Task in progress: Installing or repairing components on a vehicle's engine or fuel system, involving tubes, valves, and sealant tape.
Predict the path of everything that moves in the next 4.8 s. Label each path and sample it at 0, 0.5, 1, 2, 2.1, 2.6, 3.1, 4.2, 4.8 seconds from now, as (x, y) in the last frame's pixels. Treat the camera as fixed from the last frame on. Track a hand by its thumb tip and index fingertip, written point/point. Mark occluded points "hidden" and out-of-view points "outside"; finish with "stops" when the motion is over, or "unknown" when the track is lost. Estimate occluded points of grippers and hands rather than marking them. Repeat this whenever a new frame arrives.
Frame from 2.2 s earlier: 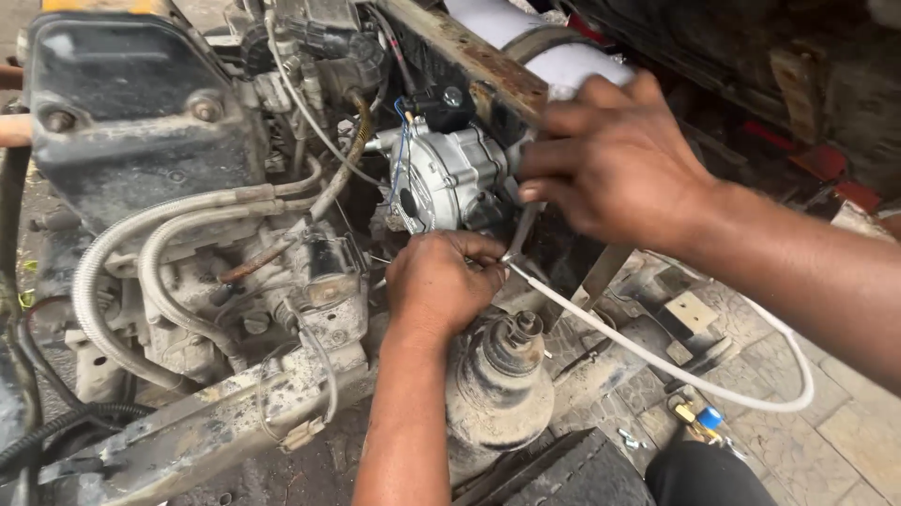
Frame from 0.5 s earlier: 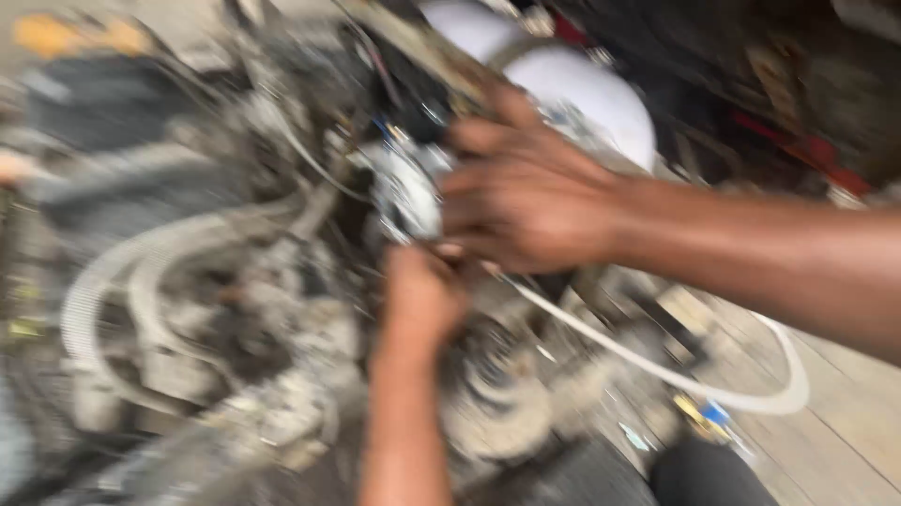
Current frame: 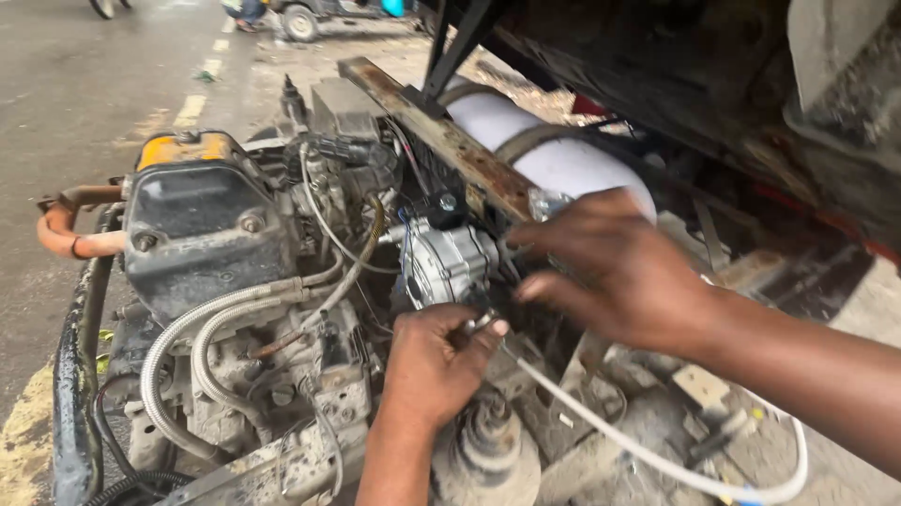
steel open-ended wrench: (479, 323) hidden hidden hidden hidden (474, 345) (478, 336) hidden hidden
left hand: (494, 327)/(478, 333) (514, 293)/(506, 272) (626, 302)/(561, 181) (519, 284)/(486, 305) (471, 321)/(474, 311) (456, 339)/(454, 330) (462, 322)/(466, 316) (533, 262)/(488, 247) (637, 301)/(585, 164)
right hand: (525, 315)/(510, 248) (607, 213)/(583, 193) (625, 224)/(609, 195) (597, 231)/(594, 214) (600, 235)/(593, 222) (598, 238)/(587, 229) (595, 235)/(585, 229) (628, 211)/(607, 205) (637, 229)/(627, 207)

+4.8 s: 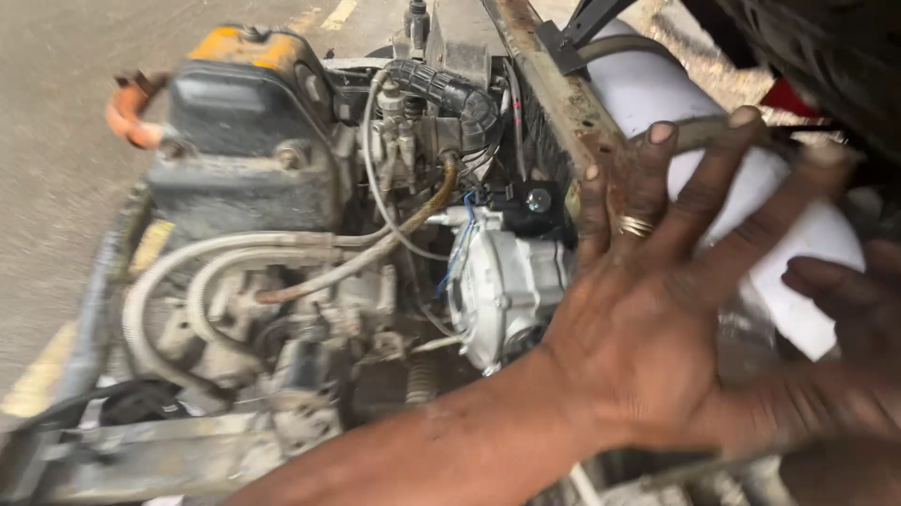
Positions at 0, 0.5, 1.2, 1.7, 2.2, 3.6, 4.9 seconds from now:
steel open-ended wrench: hidden hidden (505, 352) (508, 335) (516, 368) hidden (531, 367)
left hand: (832, 417)/(829, 161) (625, 344)/(622, 324) (475, 335)/(484, 316) (534, 316)/(503, 355) (523, 297)/(469, 331) (722, 365)/(635, 191) (539, 357)/(528, 347)
right hand: (866, 290)/(850, 246) (891, 282)/(861, 232) (843, 267)/(798, 247) (836, 259)/(783, 252) (807, 263)/(768, 260) (766, 292)/(732, 268) (866, 286)/(833, 270)

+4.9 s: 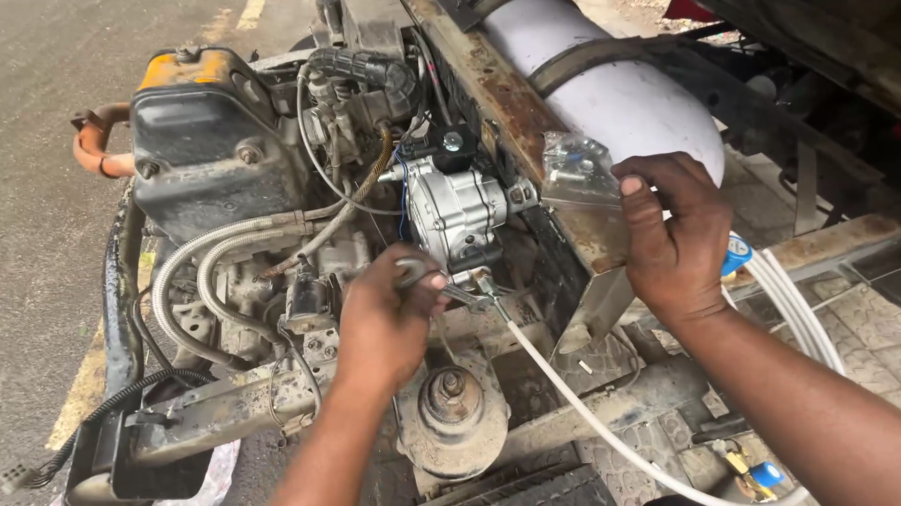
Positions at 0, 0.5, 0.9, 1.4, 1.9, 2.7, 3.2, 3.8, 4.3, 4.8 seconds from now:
steel open-ended wrench: (445, 287) (439, 290) (440, 287) (429, 278) (426, 272) (436, 265) (457, 266) (469, 278) (467, 360) hidden
left hand: (448, 278)/(441, 273) (430, 284)/(426, 280) (431, 284)/(429, 278) (432, 278)/(428, 278) (354, 236)/(358, 182) (358, 198)/(335, 161) (392, 210)/(331, 170) (383, 143)/(365, 123) (432, 151)/(438, 149) (492, 177)/(543, 118)
right hand: (626, 178)/(623, 171) (609, 179)/(605, 180) (607, 179)/(603, 178) (612, 181)/(607, 182) (625, 192)/(622, 163) (691, 248)/(699, 197) (708, 223)/(700, 166) (724, 180)/(698, 149) (676, 198)/(685, 146) (685, 152)/(672, 132)

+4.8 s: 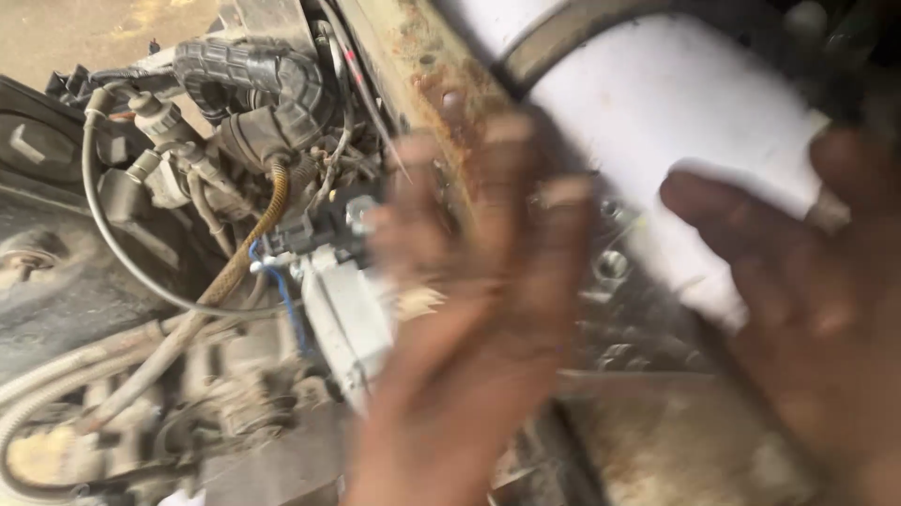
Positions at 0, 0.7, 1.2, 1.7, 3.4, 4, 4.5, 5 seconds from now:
steel open-ended wrench: hidden hidden (346, 459) (396, 440) (395, 421) hidden hidden hidden
left hand: (447, 251)/(522, 165) (474, 423)/(469, 360) (302, 487)/(311, 497) (344, 424)/(385, 429) (424, 433)/(435, 417) (372, 178)/(413, 136) (548, 472)/(433, 197) (562, 434)/(421, 200)
right hand: (789, 264)/(741, 174) (697, 401)/(780, 204) (653, 423)/(636, 276) (644, 436)/(619, 297) (627, 393)/(625, 297) (770, 318)/(690, 193) (776, 248)/(750, 208) (661, 328)/(706, 220)

